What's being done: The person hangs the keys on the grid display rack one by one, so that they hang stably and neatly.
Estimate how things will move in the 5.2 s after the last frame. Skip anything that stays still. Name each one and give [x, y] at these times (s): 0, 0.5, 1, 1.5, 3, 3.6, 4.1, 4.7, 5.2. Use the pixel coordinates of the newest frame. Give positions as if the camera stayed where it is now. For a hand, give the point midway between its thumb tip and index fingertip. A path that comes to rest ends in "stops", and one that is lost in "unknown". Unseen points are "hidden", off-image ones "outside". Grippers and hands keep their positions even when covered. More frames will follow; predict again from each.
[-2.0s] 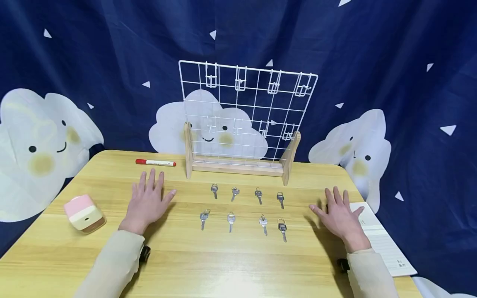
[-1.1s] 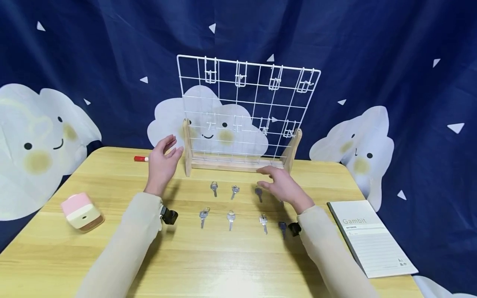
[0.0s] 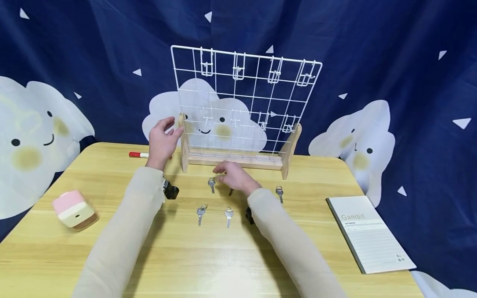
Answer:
silver key with ring: [212, 184] [212, 184] [212, 187] [212, 185] [217, 150] [212, 133] [208, 114] [203, 90] [205, 78]
right hand: [213, 176] [207, 181] [212, 180] [212, 177] [214, 140] [214, 122] [210, 105] [206, 77] [208, 64]

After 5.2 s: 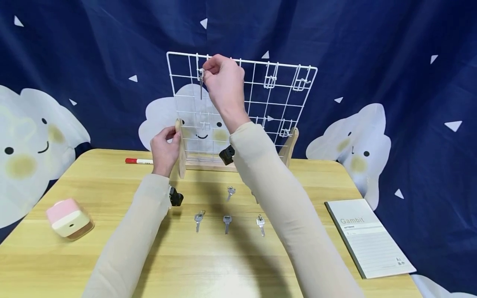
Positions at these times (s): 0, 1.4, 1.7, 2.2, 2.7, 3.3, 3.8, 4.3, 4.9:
silver key with ring: [231, 192] [231, 192] [231, 192] [231, 192] [231, 193] [233, 194] [233, 187] [234, 177] [236, 168]
right hand: [204, 70] [226, 168] [228, 175] [230, 184] [228, 187] [230, 186] [232, 178] [233, 169] [235, 159]

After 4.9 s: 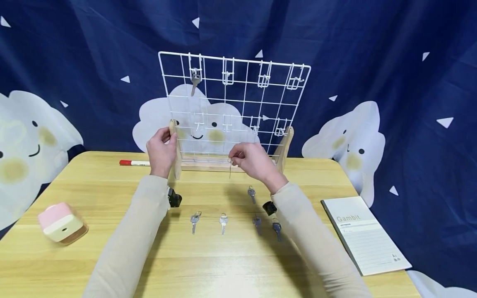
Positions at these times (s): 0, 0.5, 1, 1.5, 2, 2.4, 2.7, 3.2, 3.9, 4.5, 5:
silver key with ring: [230, 168] [231, 157] [230, 150] [230, 135] [230, 119] [229, 97] [229, 89] stops
right hand: [230, 159] [231, 150] [232, 141] [230, 123] [231, 107] [232, 84] [233, 75] [233, 74] [240, 115] [247, 155] [253, 175]

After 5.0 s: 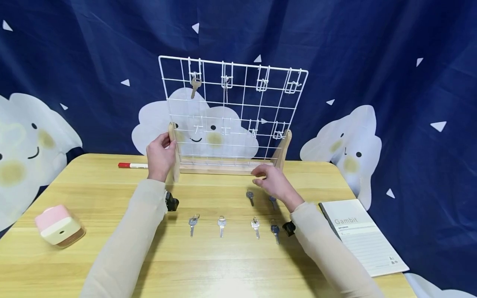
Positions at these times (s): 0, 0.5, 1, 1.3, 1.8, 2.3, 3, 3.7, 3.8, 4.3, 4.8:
silver key with ring: [250, 196] [250, 196] [250, 196] [250, 196] [250, 191] [250, 185] [255, 172] [256, 156] [256, 152] [260, 127] [263, 111]
right hand: [251, 177] [248, 188] [249, 189] [248, 191] [251, 186] [251, 181] [256, 165] [258, 146] [259, 142] [264, 116] [267, 97]

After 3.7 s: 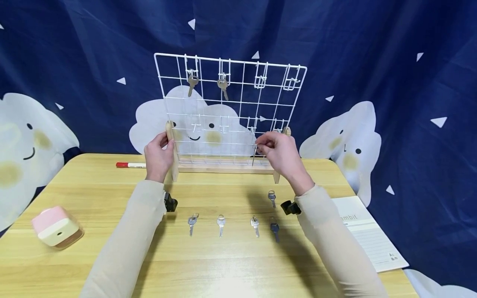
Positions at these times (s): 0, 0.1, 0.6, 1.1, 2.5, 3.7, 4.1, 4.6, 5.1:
silver key with ring: [254, 155] [254, 150] [258, 125] [261, 108] [260, 91] stops
right hand: [257, 144] [257, 140] [263, 114] [266, 95] [270, 88] [271, 152] [270, 171] [269, 188] [270, 193]

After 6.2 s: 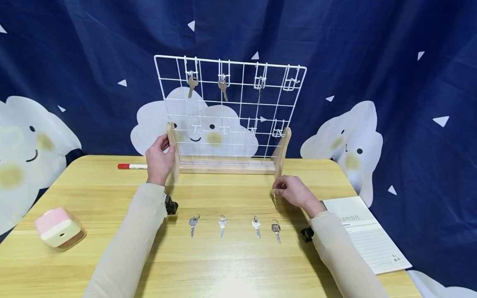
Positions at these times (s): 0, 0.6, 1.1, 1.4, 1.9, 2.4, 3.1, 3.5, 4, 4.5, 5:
silver key with ring: [274, 199] [271, 186] [270, 180] [270, 173] [272, 165] [276, 150] [282, 126] [287, 114] [295, 99] [296, 94] [290, 93]
right hand: [274, 191] [272, 182] [273, 174] [273, 166] [276, 155] [279, 140] [287, 114] [292, 103] [301, 86] [302, 80] [303, 88]

